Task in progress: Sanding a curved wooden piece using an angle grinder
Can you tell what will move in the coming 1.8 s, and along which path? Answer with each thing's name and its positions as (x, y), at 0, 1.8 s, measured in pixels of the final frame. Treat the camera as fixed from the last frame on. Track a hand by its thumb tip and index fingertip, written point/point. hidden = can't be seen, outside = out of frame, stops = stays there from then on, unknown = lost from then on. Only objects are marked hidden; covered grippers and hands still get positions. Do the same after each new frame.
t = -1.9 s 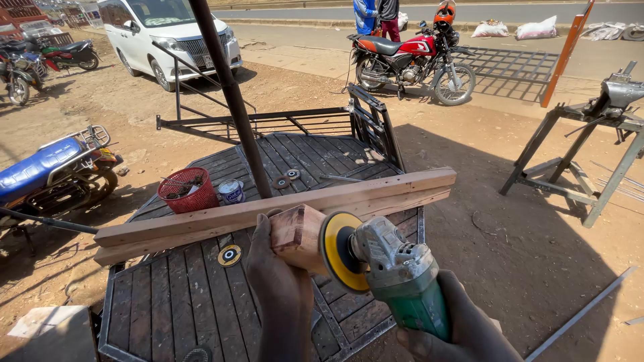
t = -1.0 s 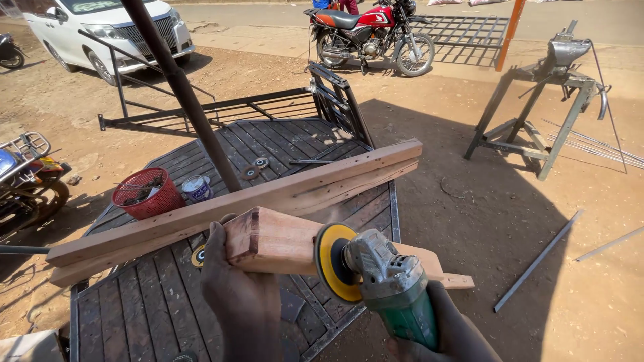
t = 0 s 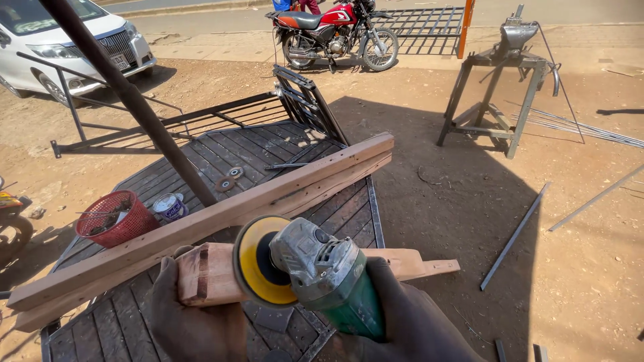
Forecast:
green angle grinder with yellow disc: (324, 277) (438, 254)
long curved wooden piece with drilled holes: (236, 271) (352, 253)
left hand: (168, 262)/(182, 258) (201, 267)/(188, 246)
right hand: (339, 332)/(341, 264) (443, 278)/(447, 266)

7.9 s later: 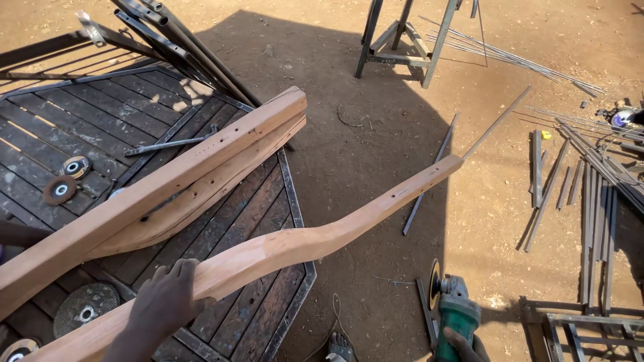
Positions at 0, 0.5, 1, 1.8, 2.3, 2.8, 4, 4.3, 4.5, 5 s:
green angle grinder with yellow disc: (458, 314) (363, 300) (213, 339) (232, 314) (209, 308) (177, 322) (235, 321) (161, 352) (209, 321) (300, 258)
long curved wooden piece with drilled holes: (287, 247) (250, 274) (193, 311) (200, 306) (197, 309) (172, 322) (202, 299) (207, 296) (193, 306) (218, 290)
left hand: (213, 303)/(193, 269) (171, 344)/(150, 315) outside outside outside outside/(115, 338) (146, 353)/(125, 326) (140, 353)/(125, 331) (142, 352)/(124, 330) (180, 324)/(170, 297)
right hand: (448, 329)/(446, 333) (354, 337)/(350, 328) outside/(221, 358) (218, 336)/(234, 329) (193, 341)/(223, 317) (167, 359)/(198, 321) (220, 350)/(244, 338) outside/(184, 352) (201, 361)/(228, 326) (296, 287)/(319, 271)

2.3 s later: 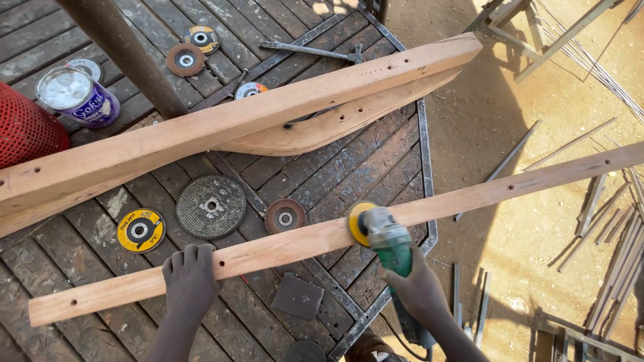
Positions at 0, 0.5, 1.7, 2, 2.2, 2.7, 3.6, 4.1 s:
green angle grinder with yellow disc: (390, 244) (362, 248) (409, 264) (349, 272) (386, 256) (464, 223) (486, 214) (566, 213)
long curved wooden piece with drilled holes: (330, 235) (312, 241) (350, 229) (355, 227) (338, 233) (366, 225) (385, 218) (393, 217)
left hand: (211, 278)/(209, 253) (275, 272)/(256, 239) (286, 262)/(275, 231) (281, 260)/(273, 235) (282, 261)/(273, 234) (324, 246)/(324, 217) (365, 237)/(361, 208) (380, 238)/(370, 211)
right hand: (380, 272)/(398, 257) (358, 281)/(379, 253) (395, 287)/(413, 282) (349, 311)/(368, 279) (383, 292)/(401, 267) (458, 250)/(480, 242) (483, 240)/(500, 228) (550, 227)/(573, 232)

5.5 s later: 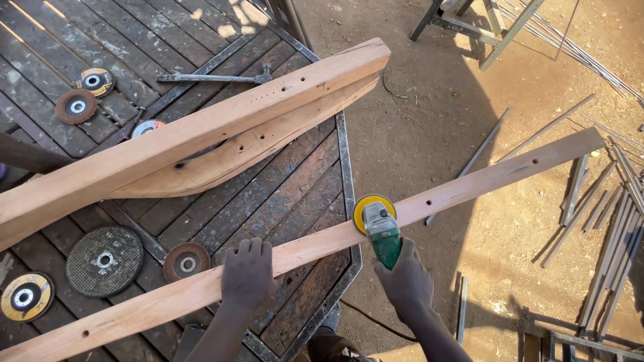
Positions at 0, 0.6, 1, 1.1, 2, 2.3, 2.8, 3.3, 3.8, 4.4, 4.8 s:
green angle grinder with yellow disc: (383, 234) (312, 262) (312, 262) (340, 250) (366, 262) (314, 286) (363, 263) (531, 200) (499, 197) (500, 204) (490, 221)
long curved wooden piece with drilled holes: (287, 256) (252, 271) (252, 270) (252, 271) (256, 269) (251, 271) (257, 271) (300, 252) (330, 239) (278, 271) (274, 273)
left hand: (277, 278)/(263, 254) (210, 299)/(206, 268) (220, 299)/(203, 273) (220, 298)/(202, 273) (226, 299)/(202, 275) (212, 295)/(202, 272) (240, 294)/(209, 275) (379, 247)/(363, 211) (397, 222)/(392, 197) (354, 257)/(352, 232) (358, 258)/(356, 232)
right hand: (375, 262)/(400, 243) (311, 297)/(329, 275) (312, 298)/(334, 267) (337, 284)/(360, 262) (362, 293)/(385, 274) (311, 322)/(331, 299) (368, 301)/(382, 273) (526, 230)/(552, 214) (507, 228)/(517, 202) (496, 233)/(518, 218) (488, 250)/(508, 233)

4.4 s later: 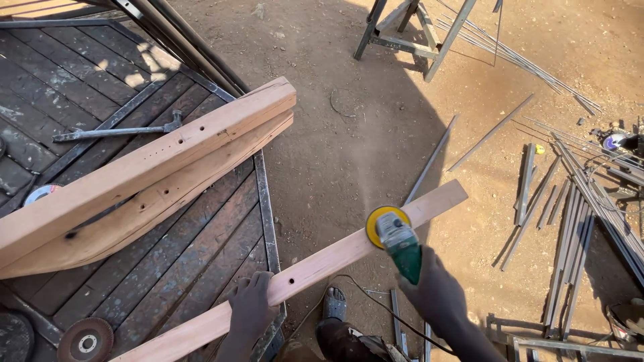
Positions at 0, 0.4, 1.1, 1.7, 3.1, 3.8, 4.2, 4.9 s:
green angle grinder with yellow disc: (401, 243) (394, 262) (356, 269) (493, 206) (410, 235) (466, 216) (438, 239) (415, 243)
long curved wooden piece with drilled holes: (181, 340) (179, 341) (218, 321) (307, 271) (310, 270) stops
left hand: (273, 308)/(270, 281) (278, 308)/(275, 279) (275, 307)/(270, 280) (274, 312)/(267, 281) (276, 296)/(267, 280) (271, 301)/(265, 280) (280, 298)/(268, 281) (273, 287)/(268, 278)
right hand: (396, 276)/(419, 255) (390, 295)/(413, 272) (362, 301)/(376, 268) (480, 211)/(503, 213) (417, 267)/(429, 238) (456, 237)/(476, 231) (438, 266)/(455, 247) (427, 274)/(433, 245)

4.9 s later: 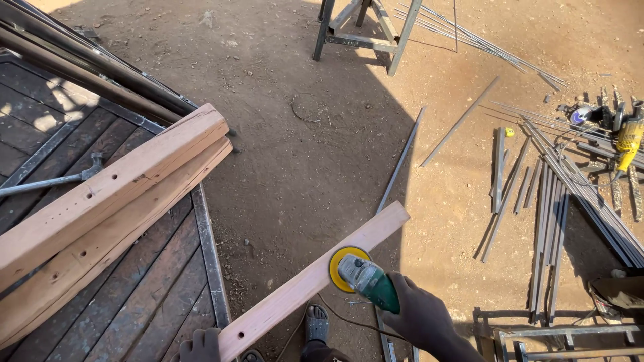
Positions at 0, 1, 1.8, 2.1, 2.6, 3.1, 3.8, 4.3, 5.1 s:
green angle grinder with yellow disc: (367, 280) (440, 232) (313, 325) (388, 279) (304, 338) (350, 276) outside outside outside
long curved wooden piece with drilled holes: (267, 313) (270, 310) (227, 344) outside outside outside outside outside outside
left hand: (222, 343)/(216, 335) (229, 339)/(219, 334) outside/(219, 334) outside/(218, 334) outside/(215, 331) outside/(206, 338) outside outside outside
right hand: (381, 316)/(388, 278) (430, 244)/(450, 242) outside/(335, 322) (385, 314)/(407, 297) outside/(328, 339) (349, 319)/(377, 297) outside outside outside

